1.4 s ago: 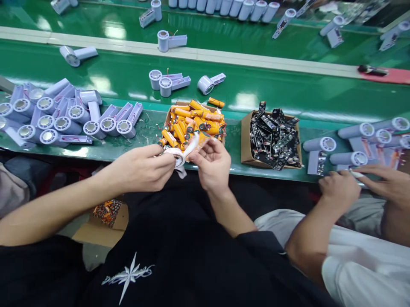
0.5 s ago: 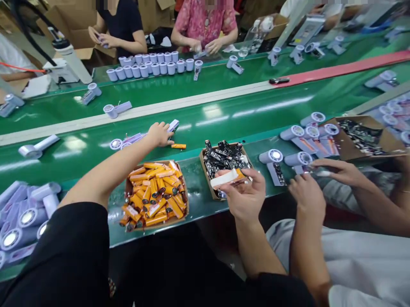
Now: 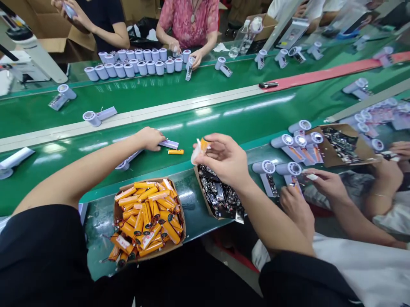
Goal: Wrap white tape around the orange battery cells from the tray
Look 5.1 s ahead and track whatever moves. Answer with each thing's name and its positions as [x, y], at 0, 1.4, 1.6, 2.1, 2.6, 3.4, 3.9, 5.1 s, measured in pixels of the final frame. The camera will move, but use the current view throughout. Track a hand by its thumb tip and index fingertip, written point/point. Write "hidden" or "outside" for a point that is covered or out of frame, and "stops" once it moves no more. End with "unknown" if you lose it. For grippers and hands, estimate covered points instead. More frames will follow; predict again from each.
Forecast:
orange battery cell: [201, 148] [181, 139] [178, 141] [182, 139] [186, 136] [187, 137] hidden hidden
lavender fan housing: [164, 143] [175, 139] [173, 142] [178, 140] [186, 135] [180, 144] [180, 144] hidden
orange battery cell: [176, 152] [176, 152] [176, 152] [176, 152] [176, 152] [194, 145] [196, 142] [92, 283]
lavender fan housing: [128, 160] hidden hidden hidden hidden [156, 148] [109, 216] hidden
lavender fan housing: [106, 155] [106, 155] [106, 155] [106, 155] [106, 155] [148, 146] [96, 215] hidden
left hand: [159, 149]/[162, 143] [175, 131]/[173, 134] [177, 131]/[174, 133] [179, 128]/[176, 132] [183, 124]/[182, 126] [159, 161]/[157, 145] [106, 238]/[94, 222] outside
right hand: [194, 161]/[201, 140] [178, 146]/[174, 138] [178, 147]/[174, 140] [178, 142]/[176, 139] [188, 125]/[187, 126] [196, 151]/[197, 145] [195, 148]/[193, 145] outside

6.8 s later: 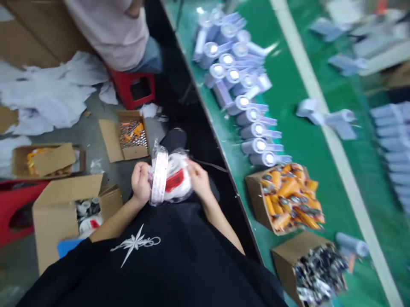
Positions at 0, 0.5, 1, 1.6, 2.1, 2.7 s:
large white tape roll: [177, 177] [198, 180] [188, 165] [184, 175] [186, 175] [170, 155]
plastic-wrapped tape roll with red label: [159, 175] [81, 202] [96, 196] stops
clear plastic wrapper: [177, 177] [199, 181] [188, 165] [184, 175] [189, 173] [208, 190]
round paper tape label: hidden [197, 177] hidden hidden hidden [171, 156]
left hand: [143, 163]/[146, 168] [78, 182]/[75, 184] [181, 160]/[182, 143] [191, 159]/[190, 157] [185, 177]/[185, 176] [156, 166]/[150, 156]
right hand: [190, 168]/[188, 162] [214, 170]/[213, 168] [197, 169]/[208, 152] [187, 177]/[187, 169] [190, 174]/[189, 176] [228, 195]/[220, 189]

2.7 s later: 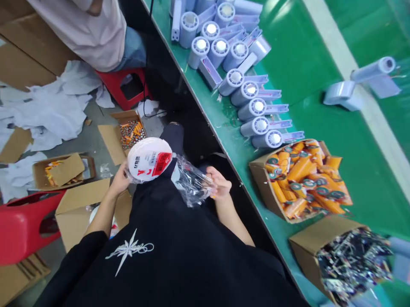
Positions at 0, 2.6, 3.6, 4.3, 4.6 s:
orange battery cell: hidden [246, 275] [154, 183] [195, 192] [198, 203]
large white tape roll: [150, 159] [251, 237] [142, 155] [188, 165] [192, 172]
round paper tape label: [151, 160] hidden [138, 154] hidden hidden
left hand: [138, 175]/[131, 167] [224, 255]/[255, 224] [145, 177]/[138, 158] unknown
right hand: [212, 180]/[205, 176] [244, 277]/[237, 241] [138, 175]/[150, 175] [192, 179]/[189, 175] [190, 192]/[187, 186]

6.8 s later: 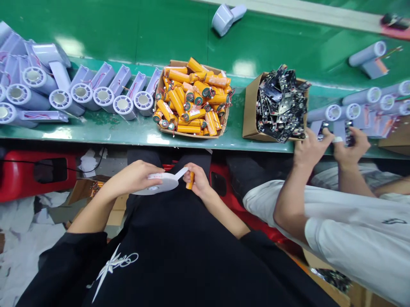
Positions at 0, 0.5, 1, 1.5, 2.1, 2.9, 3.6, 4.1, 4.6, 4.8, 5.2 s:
orange battery cell: [190, 179] [210, 179] [211, 175] [193, 180] [195, 179] [342, 168] [268, 134] [289, 114] outside [213, 31] [206, 48]
large white tape roll: [154, 183] [145, 187] [160, 191] [162, 190] [166, 190] [160, 190] [164, 101] stops
lavender fan housing: [227, 18] [227, 18] [227, 18] [227, 18] [227, 18] [227, 18] [248, 27] [210, 50] [194, 65] [197, 62] [200, 57]
left hand: [164, 182]/[166, 177] [146, 185]/[149, 176] [173, 190]/[179, 179] [176, 183]/[178, 179] [186, 183]/[185, 182] [175, 174]/[174, 170] [275, 14]/[258, 10] [205, 40]/[211, 41] [191, 48]/[192, 50] [198, 39]/[198, 42] [203, 40]/[205, 43]
right hand: [185, 169]/[186, 171] [211, 177]/[212, 167] [209, 180]/[216, 169] [187, 186]/[200, 181] [190, 190]/[191, 186] [283, 160]/[275, 155] [242, 161]/[255, 140] [271, 129]/[281, 120] [223, 13]/outside [207, 43]/[210, 31] [202, 58]/[201, 52]

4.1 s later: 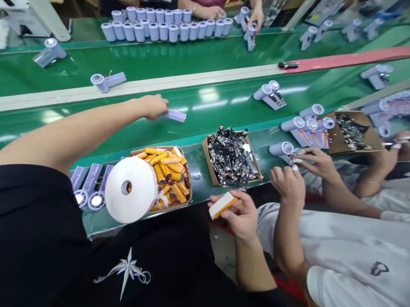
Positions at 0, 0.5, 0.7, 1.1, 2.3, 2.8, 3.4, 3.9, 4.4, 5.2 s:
orange battery cell: [224, 206] [166, 116] [164, 122] [163, 128] [195, 121] stops
lavender fan housing: [101, 191] [101, 191] [101, 191] [101, 191] [101, 191] [101, 191] hidden hidden hidden [117, 183]
large white tape roll: [131, 189] [131, 189] [131, 189] [131, 189] [97, 188] [36, 202] [78, 199] [97, 193] [102, 191] [145, 181]
lavender fan housing: [170, 113] [154, 128] [155, 126] [157, 126] [186, 115] stops
orange battery cell: hidden hidden hidden hidden hidden hidden [122, 210] [140, 209] [141, 198] [212, 183]
left hand: [161, 120]/[166, 116] [152, 127]/[153, 127] [155, 121]/[156, 120] [159, 120]/[161, 120] [117, 215]/[95, 207] [84, 216]/[44, 198] [107, 218]/[77, 206] [110, 213]/[101, 200] [116, 213]/[114, 200] [120, 196]/[122, 181]
right hand: [220, 209]/[228, 191] [161, 122]/[164, 107] [161, 127]/[161, 117] [162, 133]/[160, 126] [133, 239]/[152, 234] [154, 251]/[162, 241] [136, 201]/[133, 186] [135, 214]/[139, 191] [131, 205]/[140, 179] [213, 183]/[227, 167]

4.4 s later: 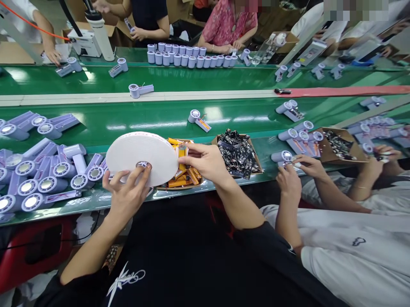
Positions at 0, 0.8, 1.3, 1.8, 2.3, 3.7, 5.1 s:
lavender fan housing: hidden [144, 164] [155, 124] [160, 127] [165, 128] [182, 120] [182, 120]
large white tape roll: [142, 160] [173, 158] [173, 158] [173, 158] [173, 158] hidden [140, 154]
orange battery cell: [182, 153] [229, 152] [236, 133] [168, 116] [169, 125] [189, 124] [189, 124]
left hand: [145, 183]/[151, 166] [144, 176]/[145, 165] [145, 136]/[152, 130] [160, 122]/[160, 124] [164, 122]/[164, 125] unknown
right hand: [173, 161]/[175, 149] [229, 152]/[237, 148] [225, 140]/[230, 134] [166, 122]/[165, 115] [168, 131]/[167, 127] [166, 224]/[176, 222] [174, 151]/[171, 145]

